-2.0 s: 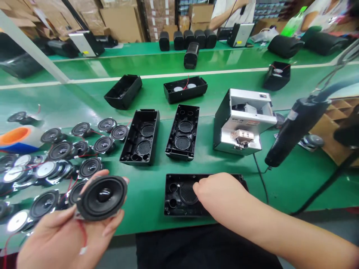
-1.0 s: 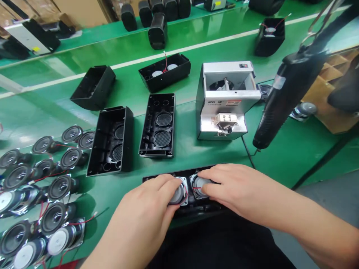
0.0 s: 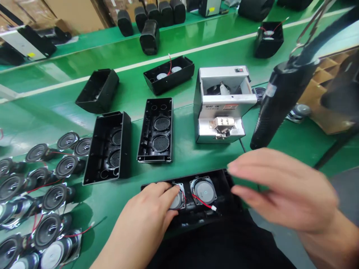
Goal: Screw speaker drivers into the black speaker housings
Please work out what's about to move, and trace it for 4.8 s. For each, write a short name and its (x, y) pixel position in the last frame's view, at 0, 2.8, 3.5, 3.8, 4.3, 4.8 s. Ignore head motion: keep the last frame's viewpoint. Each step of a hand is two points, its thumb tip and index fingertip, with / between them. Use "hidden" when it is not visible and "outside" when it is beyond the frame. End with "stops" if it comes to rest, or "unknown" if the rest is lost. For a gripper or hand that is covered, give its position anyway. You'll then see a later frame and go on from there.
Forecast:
black electric screwdriver: (279, 103) (257, 150) (310, 181) (328, 123) hidden hidden
left hand: (166, 208)/(179, 190) (199, 196)/(206, 187) (204, 197)/(207, 187) (202, 197)/(207, 185) (209, 203)/(207, 179) (208, 201)/(207, 180)
right hand: (235, 183)/(230, 173) (264, 154)/(227, 152) (313, 207)/(237, 161) unknown

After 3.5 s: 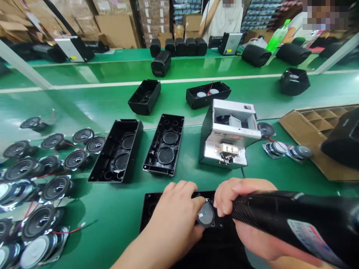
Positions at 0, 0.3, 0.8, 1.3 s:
black electric screwdriver: (297, 223) (310, 179) (334, 100) (326, 110)
left hand: (199, 220)/(204, 210) (197, 219)/(204, 207) (204, 227)/(205, 201) (203, 225)/(205, 202)

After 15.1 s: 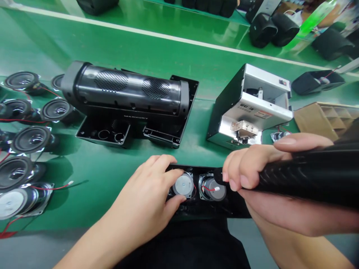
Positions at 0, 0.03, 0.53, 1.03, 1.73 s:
black electric screwdriver: (308, 175) (308, 175) outside hidden hidden
left hand: (178, 192)/(184, 178) (178, 192)/(184, 178) (179, 189)/(184, 177) (176, 186)/(179, 169) (174, 195)/(178, 168)

